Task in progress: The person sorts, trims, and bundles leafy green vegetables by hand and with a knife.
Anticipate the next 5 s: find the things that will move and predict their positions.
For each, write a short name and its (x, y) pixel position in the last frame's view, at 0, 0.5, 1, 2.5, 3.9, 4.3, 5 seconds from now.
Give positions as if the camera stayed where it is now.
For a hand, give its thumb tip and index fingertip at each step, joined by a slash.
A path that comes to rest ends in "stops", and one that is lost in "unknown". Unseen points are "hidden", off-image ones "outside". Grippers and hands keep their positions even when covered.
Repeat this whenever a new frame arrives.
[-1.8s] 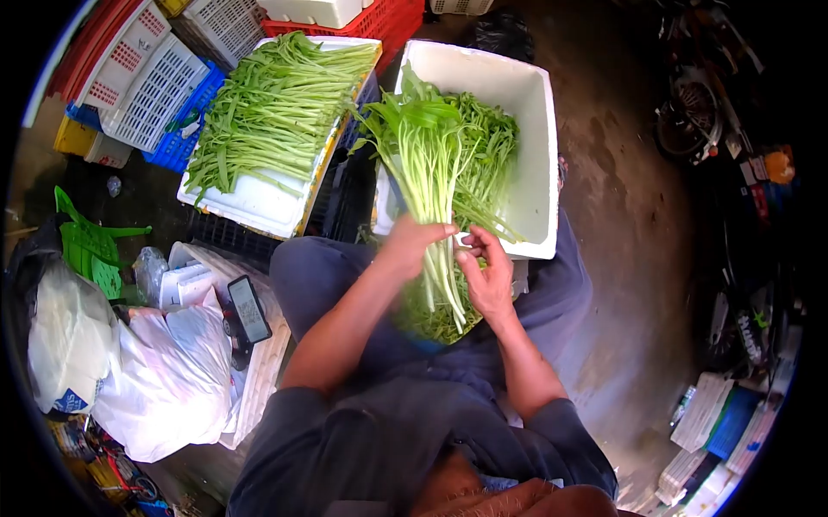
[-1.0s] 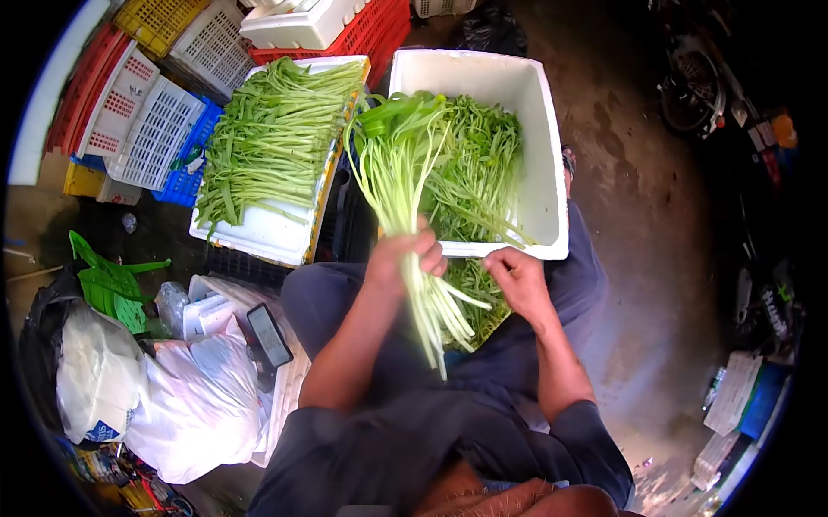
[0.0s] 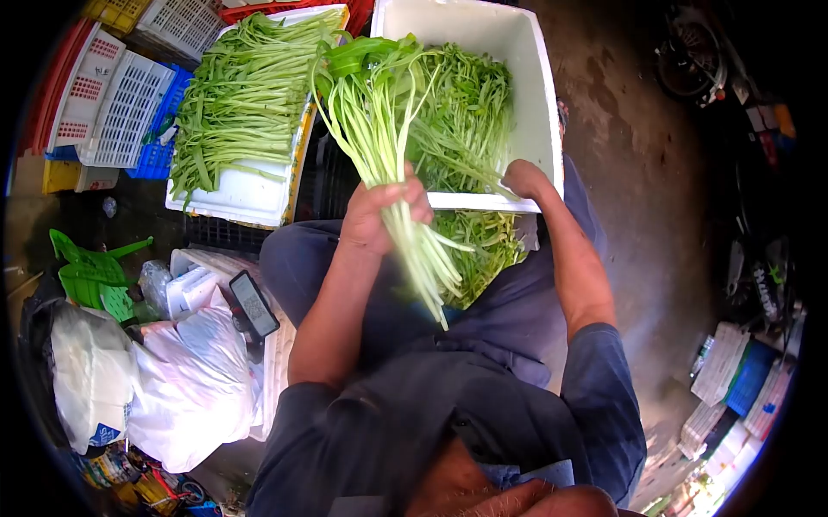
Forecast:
bunch of leafy green stalks: (380, 162) (384, 167) (387, 167) (406, 165) (421, 169) (413, 168) (355, 153)
single leafy green stalk: (468, 162) (483, 141) (485, 166) (438, 171) (446, 180) (439, 176) hidden
left hand: (395, 188)/(409, 165) (409, 176)/(410, 160) (416, 178)/(414, 165) (433, 189)/(429, 169) (438, 209)/(449, 182) (430, 203)/(438, 185) (380, 173)/(387, 159)
right hand: (502, 180)/(514, 183) (497, 205)/(497, 204) (500, 221)/(505, 219) (458, 199)/(457, 207) (465, 158)/(461, 164) (502, 172)/(503, 170) (480, 198)/(492, 200)

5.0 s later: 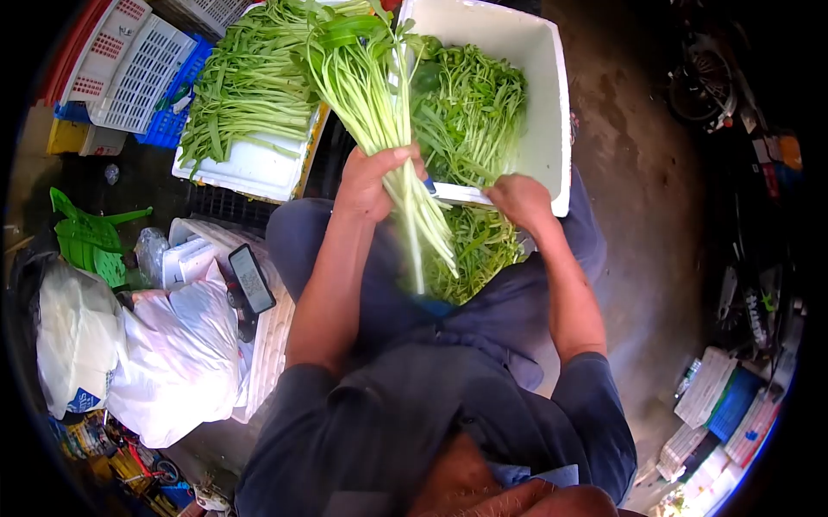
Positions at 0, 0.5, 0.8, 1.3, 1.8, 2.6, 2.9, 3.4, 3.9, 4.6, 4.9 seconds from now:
bunch of leafy green stalks: (380, 129) (398, 138) (412, 140) (431, 145) (432, 150) (392, 138) (385, 135) (388, 137) (397, 138) (409, 143) (408, 145)
single leafy green stalk: (466, 158) (476, 146) (446, 152) (461, 151) hidden hidden hidden hidden hidden hidden hidden
single leafy green stalk: hidden hidden hidden hidden hidden (475, 168) (469, 165) (486, 117) (428, 143) (432, 154) hidden
left hand: (404, 151)/(410, 139) (425, 157)/(427, 145) (440, 168)/(442, 146) (451, 185)/(454, 161) (451, 188)/(456, 165) (415, 157)/(423, 126) (412, 157)/(416, 126) (416, 152)/(414, 128) (426, 155)/(422, 134) (438, 163)/(431, 136) (439, 164)/(430, 139)
right hand: (491, 192)/(502, 195) (500, 206)/(498, 200) (452, 231)/(452, 218) (493, 148)/(485, 151) (478, 141)/(479, 154) (533, 191)/(536, 184) (510, 185)/(517, 186) (528, 189)/(531, 182) (467, 237)/(468, 222) (458, 220)/(462, 205) (458, 222)/(461, 206)

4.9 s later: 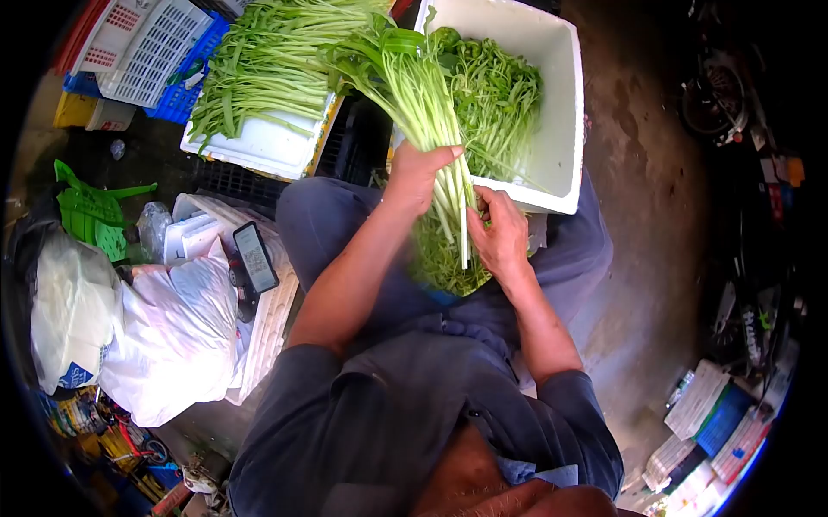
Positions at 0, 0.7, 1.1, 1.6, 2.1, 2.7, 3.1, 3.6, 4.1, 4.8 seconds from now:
bunch of leafy green stalks: (428, 129) (419, 131) (434, 131) (440, 137) (451, 138) (456, 136) (449, 136) (459, 141) (463, 135) (447, 137)
left hand: (458, 149)/(450, 125) (450, 143)/(441, 123) (458, 151)/(455, 127) (465, 160)/(466, 135) (474, 171)/(474, 139) (472, 175)/(473, 143) (467, 170)/(467, 142) (474, 180)/(480, 159) (478, 178)/(481, 159) (463, 164)/(474, 136)
right hand: (473, 208)/(477, 193) (491, 211)/(487, 210) (495, 223)/(495, 205) (495, 194)/(496, 193) (483, 151)/(489, 158) (519, 119)/(524, 124) (486, 166)/(487, 172) (492, 233)/(498, 235) (476, 202)/(483, 192) (502, 187)/(499, 190)

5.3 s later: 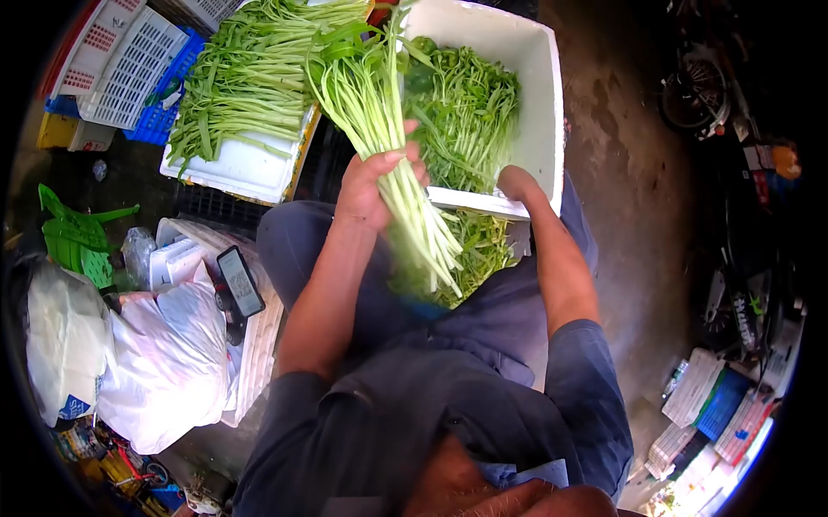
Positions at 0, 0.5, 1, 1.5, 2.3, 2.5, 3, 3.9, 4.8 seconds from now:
bunch of leafy green stalks: (378, 140) (381, 140) (407, 143) (427, 157) (435, 161) (435, 158) (425, 156) (413, 148) (432, 168)
single leafy green stalk: hidden (485, 150) (486, 123) (454, 158) (465, 162) (468, 158) (493, 169) (476, 188) (461, 177)
left hand: (393, 156)/(412, 124) (398, 155)/(407, 126) (437, 168)/(434, 145) (450, 182)/(449, 166) (458, 191)/(458, 171) (457, 196)/(458, 173) (452, 186)/(451, 162) (442, 182)/(441, 158) (447, 188)/(456, 181)
right hand: (499, 182)/(505, 185) (498, 187)/(502, 183) (486, 207)/(479, 203) (455, 237)/(448, 226) (473, 174)/(461, 177) (464, 168)/(457, 173) (470, 187)/(466, 203) (471, 217)/(467, 217) (471, 230)/(467, 218)

